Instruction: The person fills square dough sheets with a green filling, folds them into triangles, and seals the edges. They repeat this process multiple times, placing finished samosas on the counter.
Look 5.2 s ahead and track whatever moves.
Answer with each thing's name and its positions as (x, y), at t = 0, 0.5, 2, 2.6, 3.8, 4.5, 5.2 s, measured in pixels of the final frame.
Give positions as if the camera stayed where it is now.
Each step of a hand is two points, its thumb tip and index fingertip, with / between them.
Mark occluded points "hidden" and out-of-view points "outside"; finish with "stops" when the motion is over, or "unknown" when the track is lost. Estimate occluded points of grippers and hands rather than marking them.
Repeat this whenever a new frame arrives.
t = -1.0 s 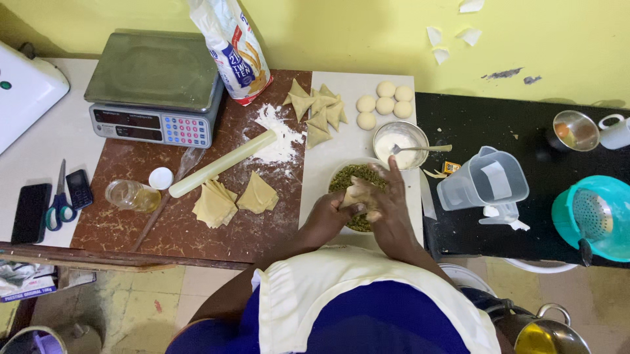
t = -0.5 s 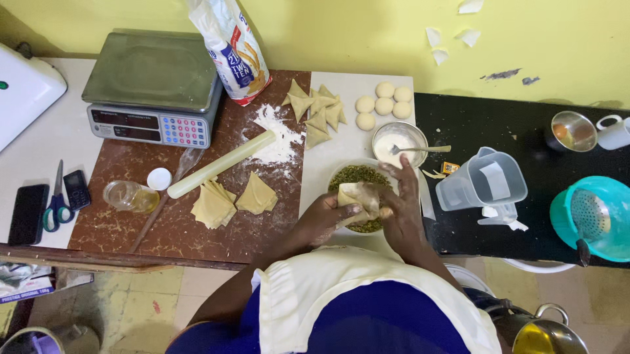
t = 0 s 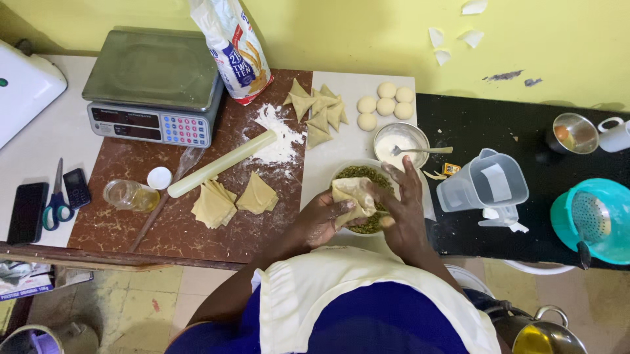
filled triangular dough samosa: (353, 199) (350, 198) (356, 184) (359, 182) (358, 181) (360, 195) (361, 189)
left hand: (354, 204)/(360, 191) (342, 180)/(359, 175) (351, 196)/(347, 171) (345, 189)/(341, 180) (331, 178)/(340, 170) (340, 197)/(343, 190) (346, 211)/(347, 196)
right hand: (387, 229)/(365, 182) (368, 195)/(370, 173) (362, 194)/(373, 171) (354, 193)/(368, 164) (360, 192)/(377, 167) (369, 200)/(363, 180) (376, 193)/(379, 170)

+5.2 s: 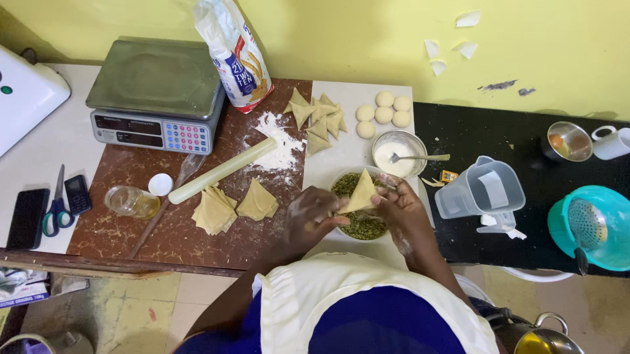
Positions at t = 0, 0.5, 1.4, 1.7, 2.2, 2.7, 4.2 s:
filled triangular dough samosa: (361, 195) (358, 211) (368, 194) (370, 194) (374, 190) (371, 192) (311, 107)
left hand: (346, 216)/(348, 201) (335, 194)/(338, 193) (336, 182)/(364, 190) (353, 202)/(357, 187) (344, 198)/(348, 186) (340, 196)/(345, 187) (280, 184)/(286, 177)
right hand: (375, 199)/(379, 176) (365, 213)/(368, 182) (377, 200)/(381, 175) (369, 208)/(379, 176) (374, 200)/(387, 173) (374, 200)/(389, 174) (350, 82)/(355, 71)

